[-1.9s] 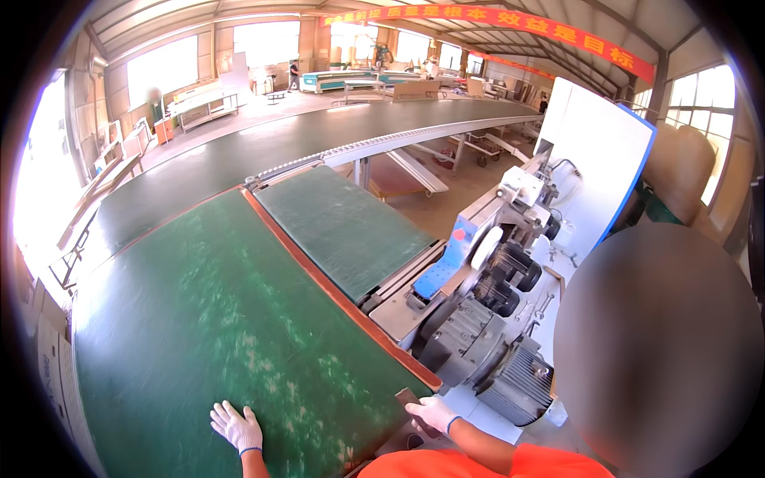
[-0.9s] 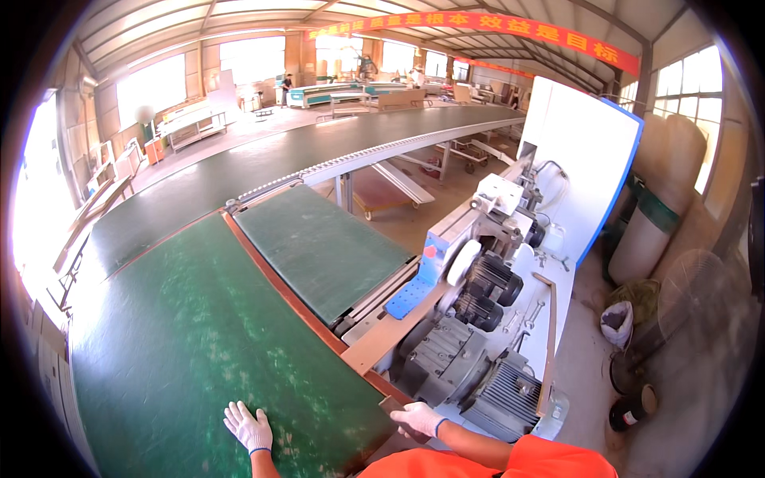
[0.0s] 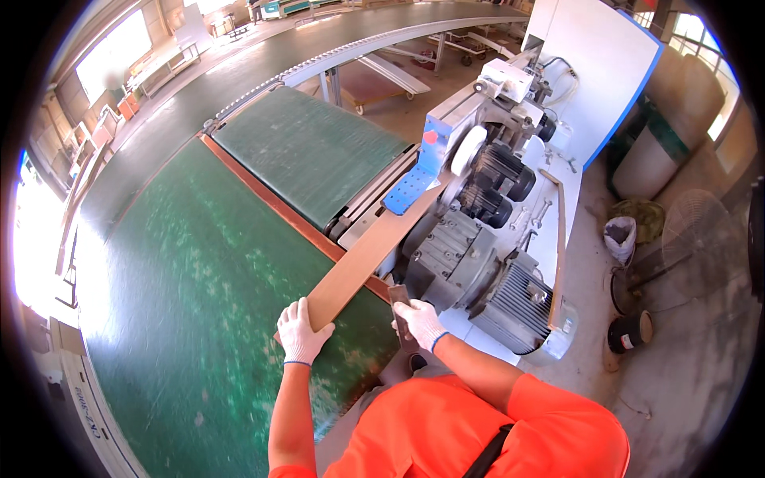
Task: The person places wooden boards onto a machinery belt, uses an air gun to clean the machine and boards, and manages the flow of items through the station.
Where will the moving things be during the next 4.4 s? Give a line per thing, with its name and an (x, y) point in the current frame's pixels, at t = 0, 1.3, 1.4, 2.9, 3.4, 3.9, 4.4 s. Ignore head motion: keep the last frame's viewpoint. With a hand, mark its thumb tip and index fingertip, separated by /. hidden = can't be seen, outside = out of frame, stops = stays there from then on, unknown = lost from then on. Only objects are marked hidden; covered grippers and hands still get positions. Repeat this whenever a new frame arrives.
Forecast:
dark brown flat scraper: (403, 312) (423, 382) (414, 398) (330, 422) (283, 389) (246, 364) (241, 370)
long narrow wooden board with white label: (373, 249) (363, 374) (351, 400) outside (349, 454) (358, 441) (369, 440)
left hand: (329, 328)/(303, 299) outside/(279, 477) outside outside outside outside outside
right hand: (395, 303)/(395, 311) (416, 376)/(418, 381) (401, 394)/(403, 398) (314, 417)/(312, 419) (264, 384)/(266, 388) (229, 360)/(234, 363) (225, 364)/(230, 367)

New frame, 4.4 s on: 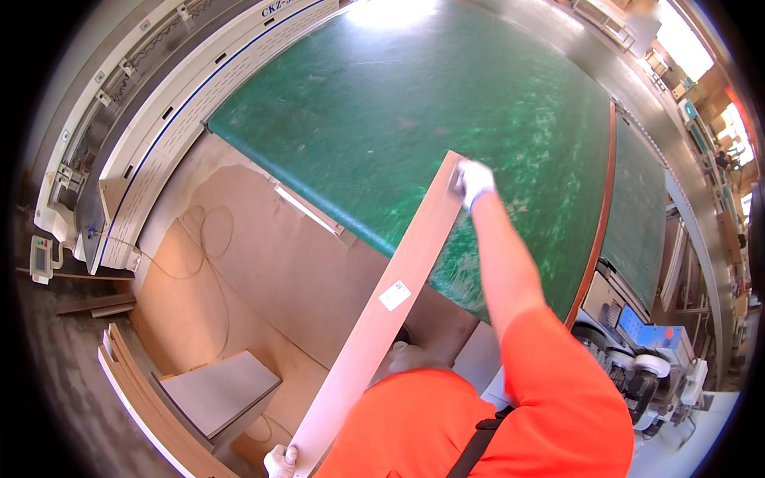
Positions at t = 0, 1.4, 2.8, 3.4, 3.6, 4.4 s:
dark brown flat scraper: (458, 180) (360, 336) (321, 411) (481, 350) (505, 349) (550, 299)
long narrow wooden board with white label: (382, 317) (332, 369) (150, 448) hidden hidden hidden
left hand: (295, 447)/(289, 455) (346, 432)/(299, 404) (168, 408)/(158, 401) (481, 333)/(485, 330) (491, 303)/(488, 305) (470, 220)/(461, 224)
right hand: (459, 162)/(460, 169) (352, 318)/(340, 320) (313, 406)/(316, 407) (478, 357)/(472, 360) (512, 341)/(501, 344) (562, 297)/(561, 292)

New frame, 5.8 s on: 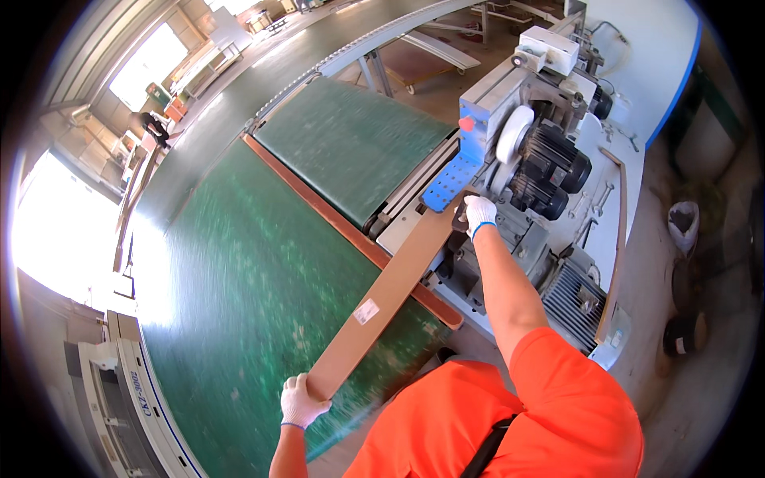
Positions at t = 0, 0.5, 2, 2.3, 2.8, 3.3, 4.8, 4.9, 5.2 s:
dark brown flat scraper: (463, 214) (395, 318) outside outside outside (392, 354) (594, 279) (593, 277) (596, 284)
shorter narrow wooden board with white label: (388, 292) (366, 367) hidden hidden hidden hidden hidden hidden hidden
left hand: (327, 403)/(306, 378) outside unknown
right hand: (466, 199)/(463, 199) (386, 303)/(386, 309) outside outside outside (379, 365)/(387, 357) (586, 285)/(601, 281) stops

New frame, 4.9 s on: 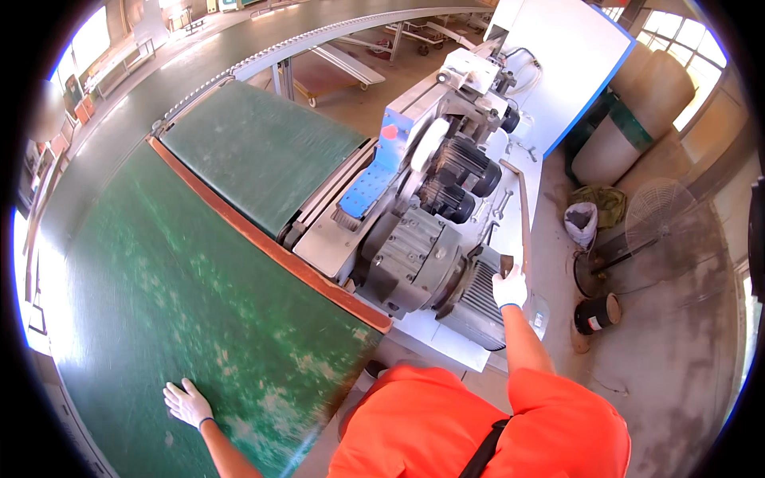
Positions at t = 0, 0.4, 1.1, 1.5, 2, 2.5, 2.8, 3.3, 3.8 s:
left hand: (184, 381)/(167, 383) (212, 390)/(193, 395) (327, 439)/(300, 439) outside outside outside unknown
right hand: (500, 276)/(514, 270) (501, 281)/(514, 275) (344, 348)/(334, 323) outside outside outside outside unknown

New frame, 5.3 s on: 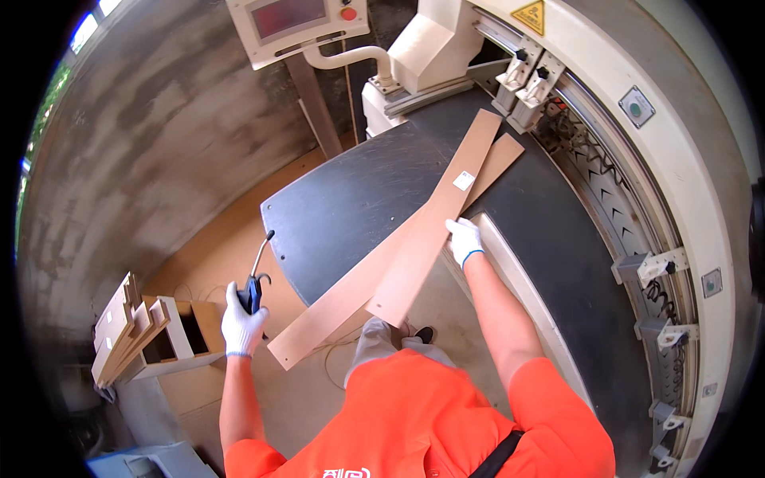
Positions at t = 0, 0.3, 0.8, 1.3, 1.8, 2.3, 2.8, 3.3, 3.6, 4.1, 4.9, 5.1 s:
long narrow wooden board with white label: (368, 278) (368, 278) (368, 278) (368, 278) (368, 278) (368, 278) (437, 154) (457, 154) (456, 164) (434, 171) (419, 177) (419, 179)
shorter narrow wooden board with white label: (436, 221) (394, 235) (405, 211) (366, 197) (366, 200) (385, 208) (396, 193) (413, 162) (411, 154) (401, 148) (406, 151) (408, 154)
blue and black air gun with hose: (252, 290) (324, 258) (546, 271) (534, 257) (503, 276) (479, 259) (486, 243) (527, 271) (554, 282) stops
left hand: (265, 308)/(238, 282) (357, 264)/(321, 242) (407, 240)/(388, 216) (372, 240)/(363, 220) (346, 241)/(327, 210) (364, 258)/(356, 224) (389, 255)/(375, 202) (401, 215)/(397, 165) (409, 202)/(407, 154) (408, 194)/(409, 144) (417, 194)/(418, 147) (422, 194)/(423, 148)
right hand: (449, 220)/(448, 218) (386, 304)/(393, 244) (532, 296)/(531, 290) (535, 276)/(545, 261) (515, 298)/(521, 287) (485, 287)/(489, 285) (476, 268)/(480, 277) (507, 286)/(509, 289) (534, 289)/(532, 287) (531, 292)/(531, 287) (534, 289)/(532, 286) (539, 288)/(533, 286)

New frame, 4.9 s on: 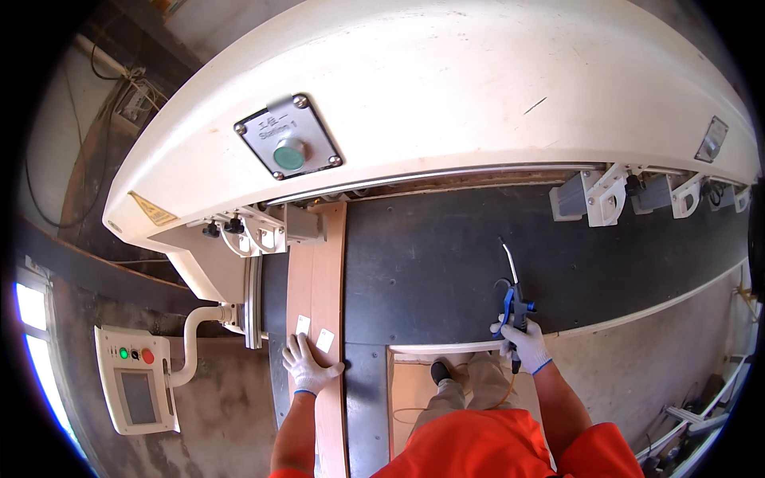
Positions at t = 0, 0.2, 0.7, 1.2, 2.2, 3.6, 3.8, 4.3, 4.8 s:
long narrow wooden board with white label: (326, 353) (330, 350) (344, 347) stops
blue and black air gun with hose: (515, 308) (516, 305) (515, 302) (489, 296) (439, 398) (467, 425) (466, 418) (491, 425) (511, 411)
left hand: (341, 368)/(298, 336) (342, 364)/(301, 333) (346, 361)/(304, 333) (350, 358)/(306, 329) (350, 359)/(310, 339) (359, 430)/(311, 412) (359, 419)/(308, 392) (355, 410)/(306, 381) (355, 410)/(306, 382)
right hand: (505, 326)/(502, 320) (508, 320)/(503, 317) (511, 312)/(503, 315) (481, 315)/(480, 310) (444, 415)/(467, 397) (469, 442)/(476, 428) (466, 435)/(479, 423) (488, 437)/(497, 430) (503, 428)/(512, 422)

